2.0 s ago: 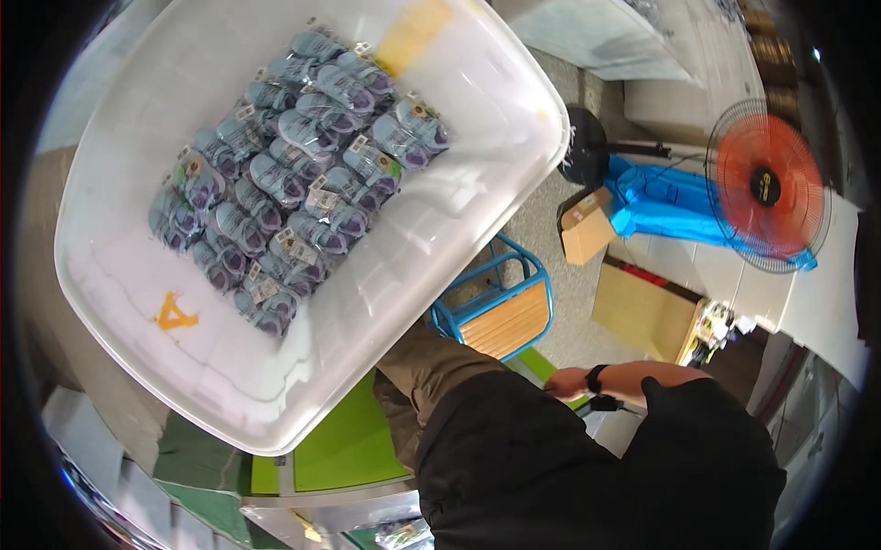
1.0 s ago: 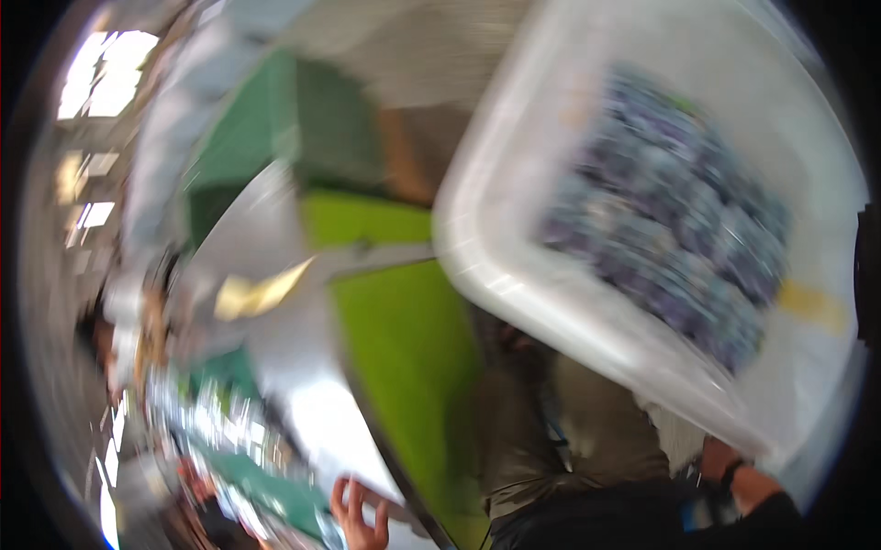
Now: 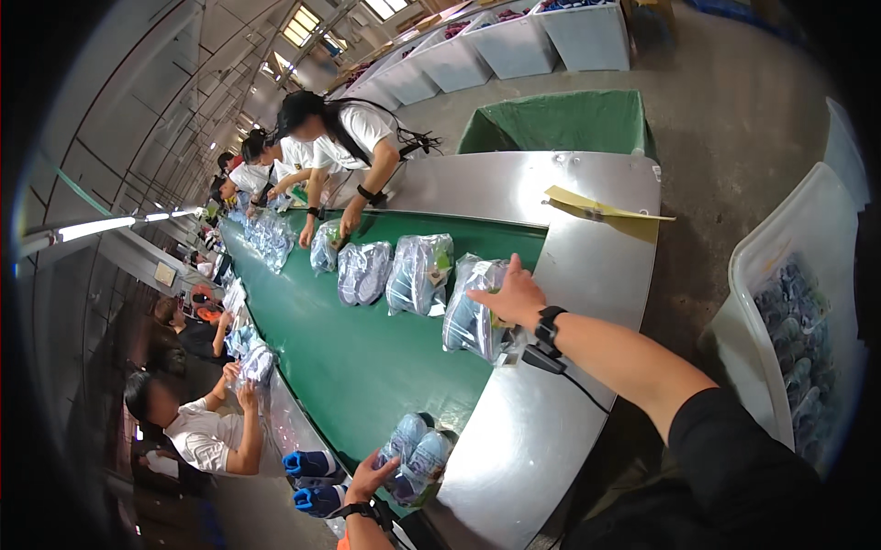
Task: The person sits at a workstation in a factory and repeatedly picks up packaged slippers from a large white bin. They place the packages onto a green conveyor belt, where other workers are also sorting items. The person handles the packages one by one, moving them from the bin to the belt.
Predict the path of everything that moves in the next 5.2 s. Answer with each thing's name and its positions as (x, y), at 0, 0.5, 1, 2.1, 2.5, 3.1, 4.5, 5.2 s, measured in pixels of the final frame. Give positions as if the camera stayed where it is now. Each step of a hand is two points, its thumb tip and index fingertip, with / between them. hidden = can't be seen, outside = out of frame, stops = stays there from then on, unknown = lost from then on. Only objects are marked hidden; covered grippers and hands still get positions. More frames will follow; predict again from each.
bagged pair of blue-purple slippers: (478, 305) (509, 334) (581, 379) (820, 346) (809, 364) (823, 292) stops
bagged pair of blue-purple slippers: (416, 458) (432, 429) (491, 410) (514, 414) (522, 410) (577, 426) (795, 298) (795, 298)
bagged pair of blue-purple slippers: (420, 275) (420, 275) (420, 275) (420, 275) (420, 275) (420, 275) (420, 275) (482, 286)
left hand: (396, 459)/(385, 450) (410, 454)/(417, 450) (474, 437)/(491, 434) (498, 444)/(497, 432) (510, 447)/(509, 435) (581, 472)/(598, 441) (514, 360)/(499, 348) (470, 307)/(451, 313)
right hand: (478, 295)/(521, 258) (566, 351)/(534, 302) (594, 355)/(596, 316) (842, 362)/(835, 357) (833, 361)/(829, 363) (802, 340)/(790, 336) (770, 378)/(776, 356) (775, 376)/(780, 356)

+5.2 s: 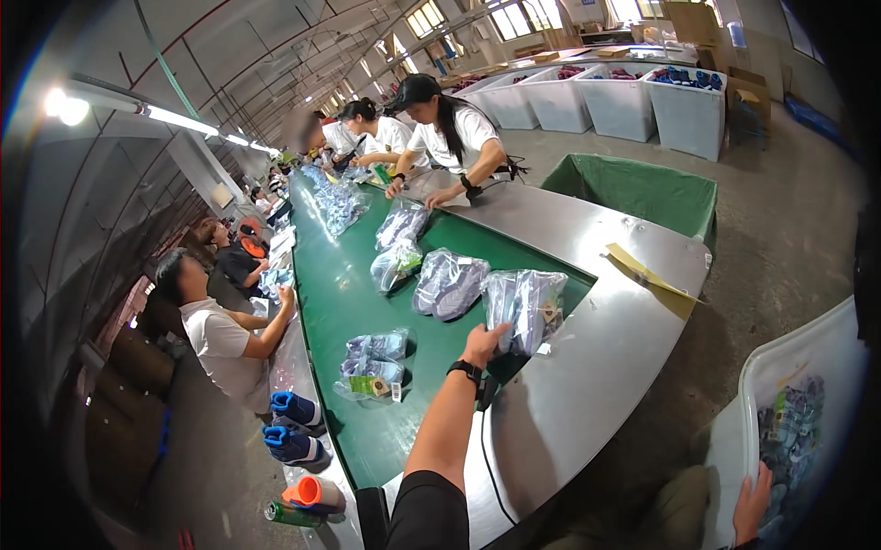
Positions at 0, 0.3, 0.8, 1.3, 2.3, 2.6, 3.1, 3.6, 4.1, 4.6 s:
bagged pair of blue-purple slippers: (523, 311) (497, 320) (539, 443) (596, 476) outside (737, 538) (794, 424) hidden hidden hidden
bagged pair of blue-purple slippers: (373, 366) (373, 366) (373, 366) (373, 366) (373, 366) (373, 366) (373, 366) (373, 366) (403, 389) (435, 378)
left hand: (506, 325)/(486, 326) (491, 358)/(469, 344) (495, 430)/(489, 393) (549, 463)/(554, 434) (645, 537)/(652, 510) (645, 513)/(650, 489) (590, 492)/(601, 472) (442, 397)/(428, 380) (366, 393)/(367, 394) (405, 376)/(414, 379)
right hand: (752, 483)/(763, 465) (750, 481)/(763, 464) (749, 478)/(762, 461) (701, 496)/(709, 476) (687, 545)/(673, 529) (744, 529)/(747, 502) (784, 459)/(784, 460) (753, 485)/(760, 470) (745, 487)/(761, 470) (742, 491)/(761, 470)

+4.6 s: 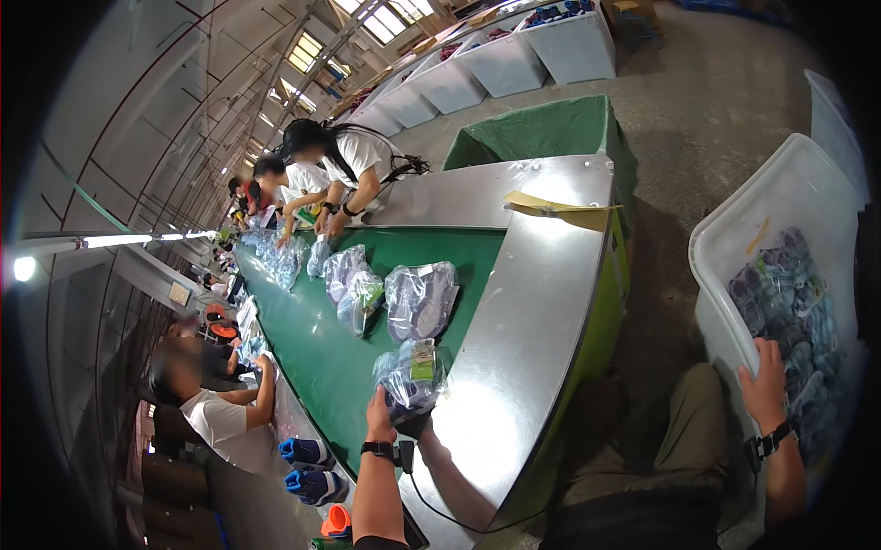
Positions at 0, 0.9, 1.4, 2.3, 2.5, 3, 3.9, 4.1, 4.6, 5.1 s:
bagged pair of blue-purple slippers: (410, 378) (584, 451) (782, 403) (747, 328) stops
bagged pair of blue-purple slippers: (420, 300) (420, 300) (420, 300) (420, 300) (420, 300) (440, 305) (484, 363) (514, 356) (598, 417) (720, 439)
left hand: (380, 387)/(390, 387) (537, 446)/(548, 398) (672, 414)/(673, 378) (510, 386)/(507, 369) (477, 349)/(466, 336) (432, 323)/(427, 328) (447, 374)/(442, 358) (493, 376)/(468, 340) (561, 427)/(569, 375) (665, 449)/(676, 401)
right hand: (749, 371)/(759, 343) (735, 385)/(730, 368) (813, 380)/(804, 370) (782, 363)/(775, 372) (785, 382)/(780, 374) (767, 397)/(774, 379) (766, 394)/(772, 379) (766, 394)/(772, 379) (734, 405)/(736, 384) (741, 444)/(736, 427)

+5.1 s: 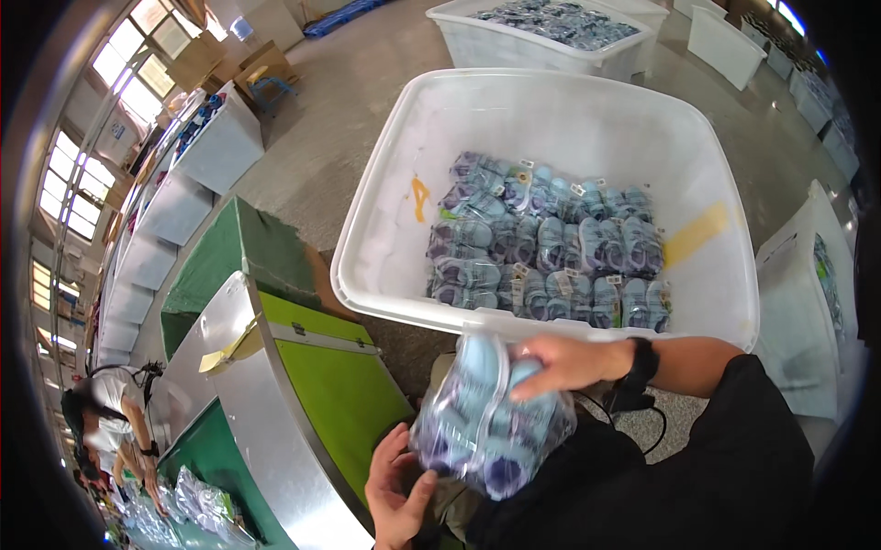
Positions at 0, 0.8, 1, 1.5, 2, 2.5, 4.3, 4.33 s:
bagged pair of blue-purple slippers: (489, 417) (526, 296) stops
bagged pair of blue-purple slippers: (223, 516) (223, 516) (223, 516) (231, 510) (248, 500) (246, 507) (499, 404) (504, 382)
left hand: (437, 476)/(408, 435) (333, 506)/(324, 492) (314, 514)/(300, 503) (250, 522)/(240, 527) (243, 520)/(234, 528) (270, 521)/(266, 529) (428, 470)/(415, 432) (422, 469)/(411, 434)
right hand: (515, 401)/(502, 386) (559, 289)/(564, 295) (564, 277)/(565, 285) (553, 305)/(547, 291) (556, 298)/(553, 292) (542, 305)/(547, 303) (530, 372)/(508, 347) (535, 347)/(512, 326)

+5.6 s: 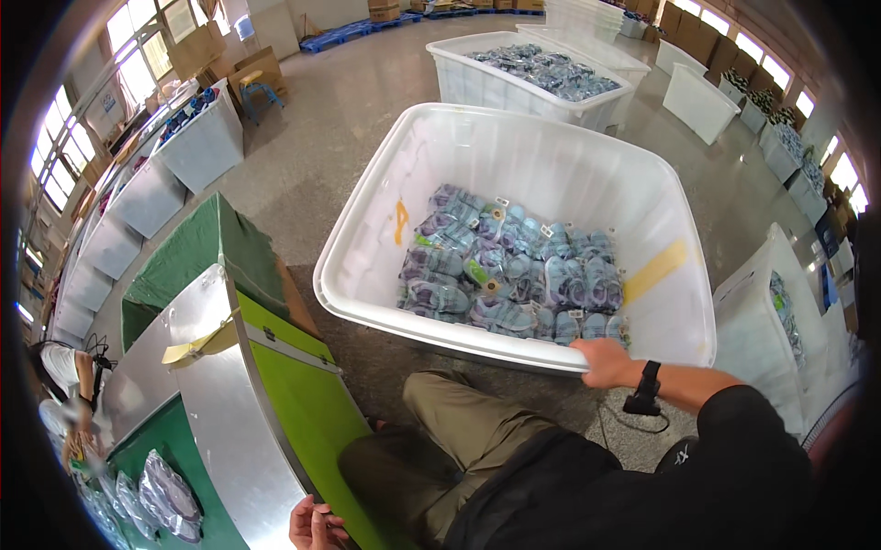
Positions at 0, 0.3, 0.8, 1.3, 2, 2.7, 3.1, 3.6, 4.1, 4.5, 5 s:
large white plastic bin marked A: (520, 245) (520, 263) (485, 273) (463, 260) (484, 272) (484, 289) (492, 282) (507, 267) stops
bagged pair of blue-purple slippers: (169, 495) (169, 495) (169, 495) (185, 490) (255, 534) outside (327, 542) (342, 531) (467, 463) (503, 255) (524, 258)
left hand: (317, 511)/(314, 500) (324, 506)/(325, 495) (226, 519)/(210, 515) (200, 511)/(201, 517) outside outside outside outside/(301, 542) (418, 500)/(405, 469) (380, 498)/(367, 476) (345, 515)/(339, 501)
right hand: (585, 373)/(571, 349) (542, 397)/(535, 369) (536, 379)/(529, 350) (537, 376)/(535, 345) (539, 375)/(531, 347) (530, 383)/(526, 355) (529, 383)/(519, 349) (405, 457)/(387, 423) (489, 428)/(465, 416) (559, 227)/(544, 234) (560, 240)/(552, 246)

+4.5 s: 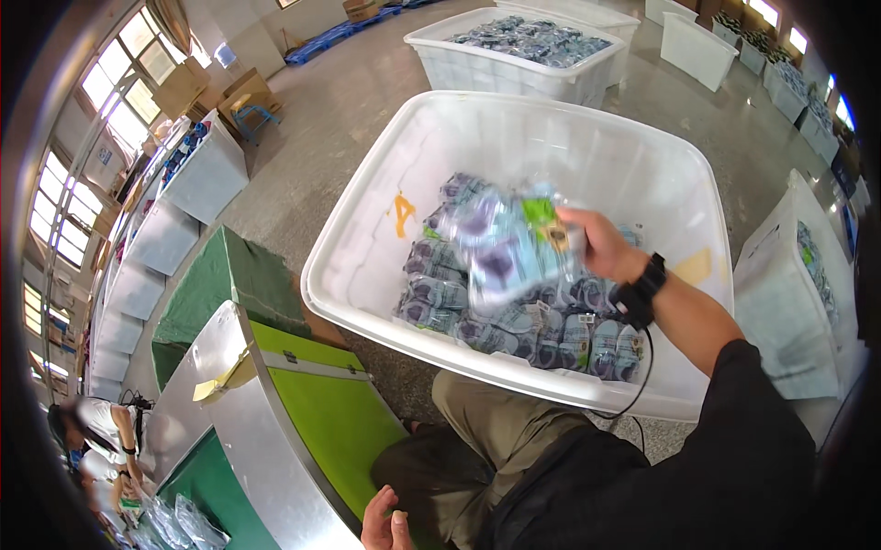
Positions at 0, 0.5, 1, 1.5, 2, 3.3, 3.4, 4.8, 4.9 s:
bagged pair of blue-purple slippers: (512, 245) (538, 240) (532, 224) (517, 227) stops
bagged pair of blue-purple slippers: outside outside outside outside outside outside outside (456, 514) (486, 492)
left hand: (400, 512)/(388, 491) (373, 528)/(368, 514) (334, 533)/(344, 528) (335, 533)/(340, 529) (342, 525)/(347, 515) outside outside (415, 522)/(415, 490) (437, 511)/(434, 472)
right hand: (561, 213)/(546, 222) (569, 222)/(562, 229) (563, 204)/(555, 212) (538, 263)/(542, 267) (497, 349)/(482, 331) (508, 323)/(490, 309) (507, 323)/(490, 309) (464, 421)/(459, 429) (482, 444)/(470, 434)

